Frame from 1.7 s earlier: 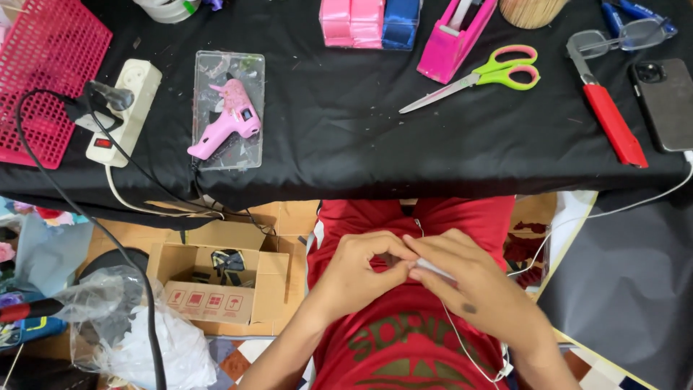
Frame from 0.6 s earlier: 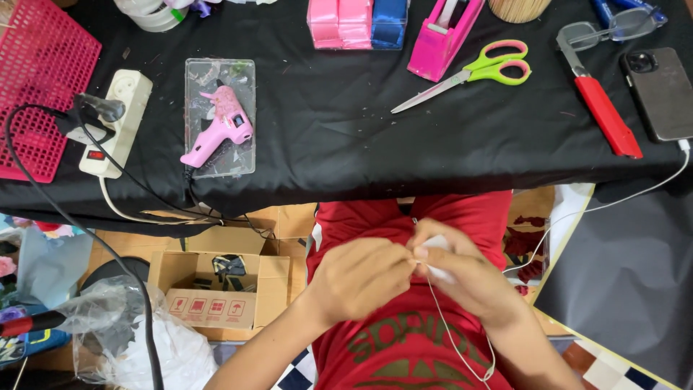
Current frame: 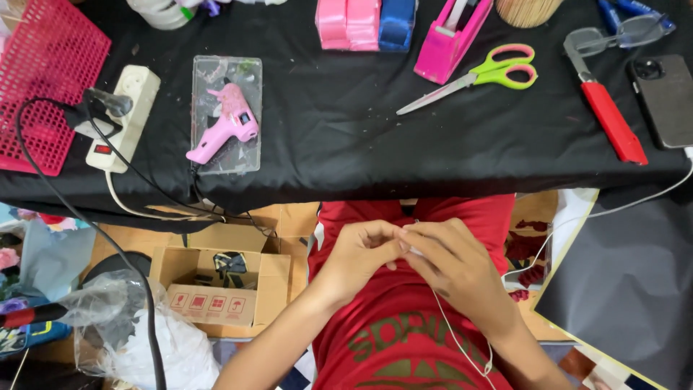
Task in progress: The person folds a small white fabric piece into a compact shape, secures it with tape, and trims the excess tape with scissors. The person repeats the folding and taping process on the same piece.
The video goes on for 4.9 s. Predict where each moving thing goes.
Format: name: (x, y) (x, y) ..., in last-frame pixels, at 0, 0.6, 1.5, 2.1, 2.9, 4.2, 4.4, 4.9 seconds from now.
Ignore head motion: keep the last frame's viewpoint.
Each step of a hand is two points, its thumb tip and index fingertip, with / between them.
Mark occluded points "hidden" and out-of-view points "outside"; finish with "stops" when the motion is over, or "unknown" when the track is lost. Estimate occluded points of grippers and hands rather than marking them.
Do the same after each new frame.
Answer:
small white fabric piece: (416, 251) (429, 259) (448, 255) (434, 241) (438, 234) (446, 85) (437, 73) (431, 71)
left hand: (407, 245)/(414, 244) (410, 248)/(414, 244) (416, 253)/(422, 248) (398, 228)/(399, 237) (409, 250)/(408, 257) (415, 31)/(426, 31) (447, 19)/(426, 54) (450, 25)/(447, 41)
right hand: (407, 250)/(401, 234) (404, 255)/(410, 241) (428, 245)/(436, 262) (468, 225)/(446, 198) (391, 273)/(360, 250) (451, 83)/(457, 108) (444, 74)/(444, 98) (437, 74)/(435, 95)

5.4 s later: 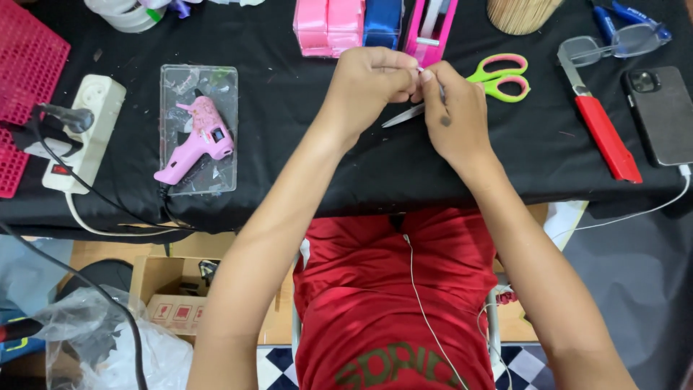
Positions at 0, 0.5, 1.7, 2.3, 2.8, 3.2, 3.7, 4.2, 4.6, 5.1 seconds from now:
small white fabric piece: (420, 71) (412, 83) (412, 86) (412, 87) (414, 88) hidden hidden hidden hidden (430, 98)
left hand: (413, 77)/(421, 69) (412, 85)/(382, 18) (410, 92)/(391, 38) (411, 94)/(415, 85) (413, 89)/(407, 99) (414, 85)/(417, 88) (409, 83)/(418, 88) (414, 89)/(411, 87) (414, 88)/(413, 92) (407, 84)/(412, 83)
right hand: (426, 72)/(419, 93) (419, 82)/(418, 106) (417, 84)/(419, 107) (418, 87)/(420, 109) (420, 87)/(423, 109) (419, 89)/(426, 112) (420, 87)/(416, 105) (426, 99)/(426, 97) (434, 92)/(424, 92) (416, 106)/(410, 82)

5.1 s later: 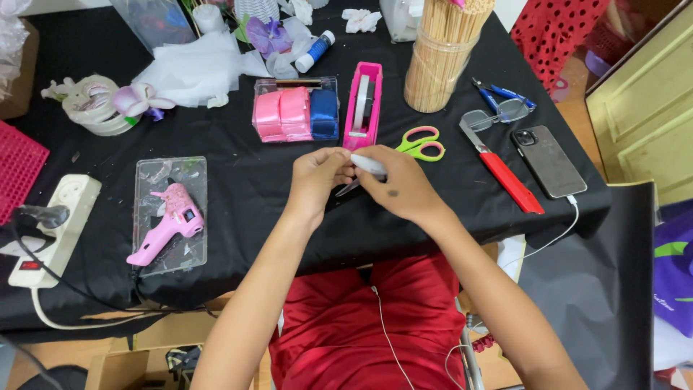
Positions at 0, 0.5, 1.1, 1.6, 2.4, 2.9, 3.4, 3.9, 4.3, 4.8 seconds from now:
small white fabric piece: (368, 165) (370, 164) (372, 166) (372, 159) (376, 199) (354, 233) (358, 278) (355, 268) (344, 273) (349, 273)
strip of clear tape: hidden hidden hidden hidden (358, 172) (379, 209) (389, 259) (381, 261) (372, 258) (379, 274)
left hand: (349, 155)/(354, 154) (351, 155)/(356, 151) (354, 152)/(360, 152) (356, 141)/(359, 142) (360, 184)/(364, 185) (364, 222)/(362, 216) (372, 275)/(382, 268) (368, 267)/(369, 240) (354, 263)/(360, 261) (365, 275)/(370, 288)
right hand: (357, 172)/(350, 154) (366, 164)/(352, 155) (358, 172)/(363, 142) (383, 138)/(366, 149) (357, 160)/(362, 162) (409, 200)/(399, 209) (385, 276)/(380, 251) (390, 266)/(392, 266) (384, 273)/(384, 273) (386, 270)/(382, 266)

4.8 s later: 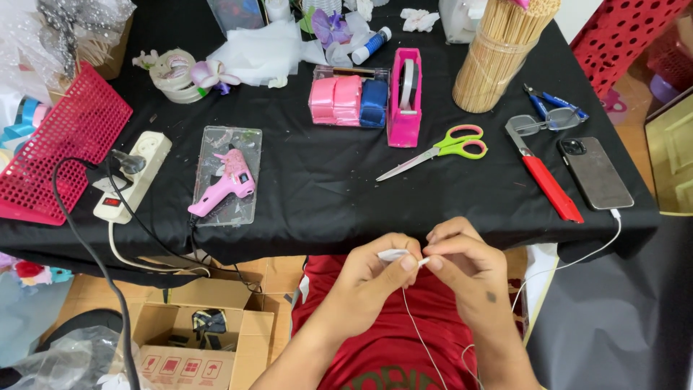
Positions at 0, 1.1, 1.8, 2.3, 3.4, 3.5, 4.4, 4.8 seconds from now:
small white fabric piece: (394, 256) (400, 274) (404, 279) (412, 246) (399, 272) (404, 282) (410, 298) (411, 297)
left hand: (414, 257)/(414, 272) (415, 275)/(419, 262) (428, 272)/(426, 270) (439, 278)/(430, 247) (420, 271)/(424, 276) (422, 270)/(422, 274) (434, 287)/(436, 290) (434, 283)/(433, 300)
right hand: (429, 259)/(425, 255) (431, 274)/(436, 280) (437, 267)/(443, 270) (453, 251)/(451, 257) (439, 260)/(442, 264) (440, 265)/(439, 262) (442, 285)/(439, 283) (445, 298)/(439, 281)

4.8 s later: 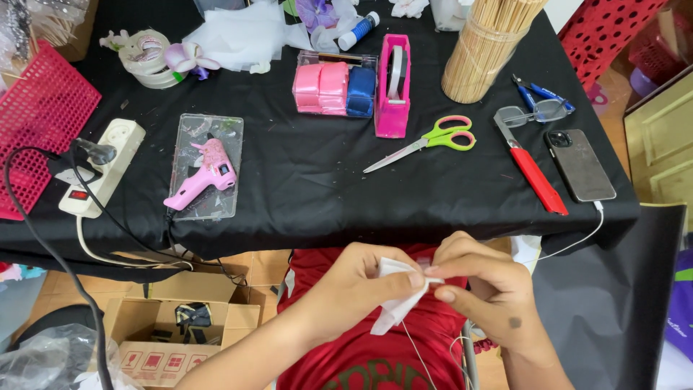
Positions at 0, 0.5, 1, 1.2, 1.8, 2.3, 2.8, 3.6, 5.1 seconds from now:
small white fabric piece: (400, 292) (408, 288) (402, 306) (396, 291) (415, 294) (449, 270) (450, 278) (441, 255) (437, 274)
left hand: (424, 278)/(422, 295) (431, 284)/(423, 275) (431, 281)/(429, 283) (431, 271)/(433, 270) (425, 261)/(424, 255) (425, 273)/(431, 251) (427, 270)/(417, 244) (401, 259)/(401, 267) (411, 264)/(415, 280)
right hand: (434, 292)/(429, 275) (442, 276)/(439, 268) (431, 289)/(430, 287) (430, 273)/(439, 286) (429, 273)/(428, 269) (430, 258)/(441, 256) (421, 267)/(429, 262) (454, 258)/(418, 229) (428, 272)/(429, 269)

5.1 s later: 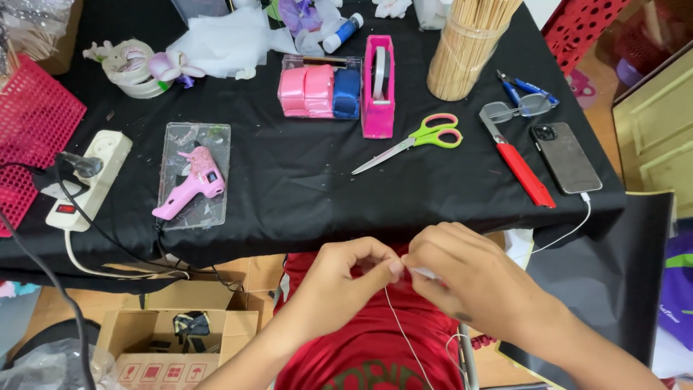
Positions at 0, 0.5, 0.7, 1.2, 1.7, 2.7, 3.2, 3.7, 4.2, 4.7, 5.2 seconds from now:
small white fabric piece: (423, 272) (427, 262) (428, 257) (431, 274) (423, 242) (412, 244) (414, 242) (411, 255) (411, 261) (422, 248) (419, 268)
left hand: (398, 263)/(402, 278) (391, 262)/(393, 263) (394, 262)/(393, 261) (398, 260)/(401, 258) (386, 241)/(385, 260) (379, 258)/(377, 259) (386, 261)/(381, 260) (375, 256)/(389, 259) (389, 266)/(394, 274) (393, 264)/(396, 263) (396, 294)/(393, 284)
right hand: (415, 270)/(415, 267) (415, 282)/(409, 249) (404, 267)/(399, 254) (408, 268)/(408, 253) (415, 261)/(405, 204) (392, 260)/(388, 224) (392, 246)/(391, 251) (410, 249)/(400, 250) (417, 249)/(401, 253) (407, 296)/(405, 197) (446, 271)/(408, 273)

